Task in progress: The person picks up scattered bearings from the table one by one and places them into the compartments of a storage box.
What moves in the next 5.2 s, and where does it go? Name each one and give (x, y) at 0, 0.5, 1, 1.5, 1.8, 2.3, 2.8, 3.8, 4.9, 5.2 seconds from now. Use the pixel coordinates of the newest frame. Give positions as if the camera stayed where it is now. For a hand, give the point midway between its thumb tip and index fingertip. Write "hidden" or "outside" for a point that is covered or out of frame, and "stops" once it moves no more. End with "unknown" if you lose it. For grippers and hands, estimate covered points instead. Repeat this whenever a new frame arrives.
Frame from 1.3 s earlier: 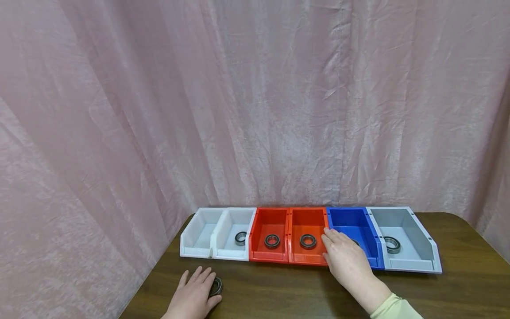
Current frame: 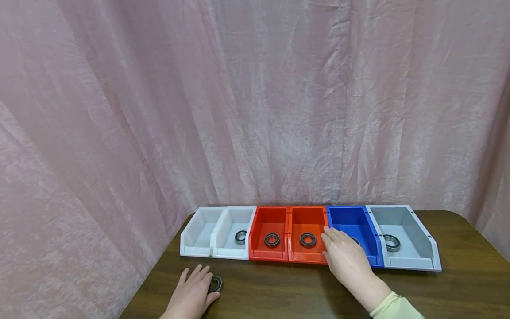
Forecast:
dark metal ring bearing: (214, 284) (215, 284) (215, 285) (215, 283) (214, 280) (214, 277) (212, 270) (210, 254) (209, 240) (208, 237)
left hand: (215, 286) (215, 286) (215, 287) (215, 284) (214, 283) (214, 279) (212, 271) (210, 255) (208, 240) (207, 238)

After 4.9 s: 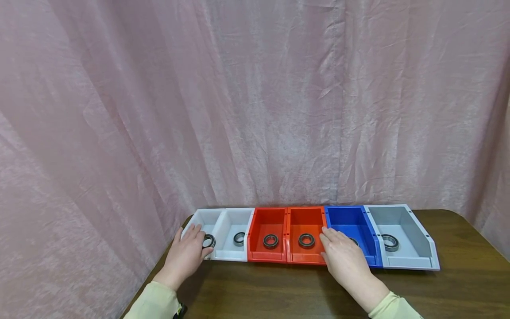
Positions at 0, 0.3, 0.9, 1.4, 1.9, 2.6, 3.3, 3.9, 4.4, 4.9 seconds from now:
dark metal ring bearing: (207, 242) (206, 239) (205, 235) (202, 230) (203, 229) (204, 230) (207, 232) stops
left hand: (206, 242) (206, 240) (204, 235) (200, 231) (201, 230) (203, 230) (204, 231) (202, 231) (204, 234) (205, 238)

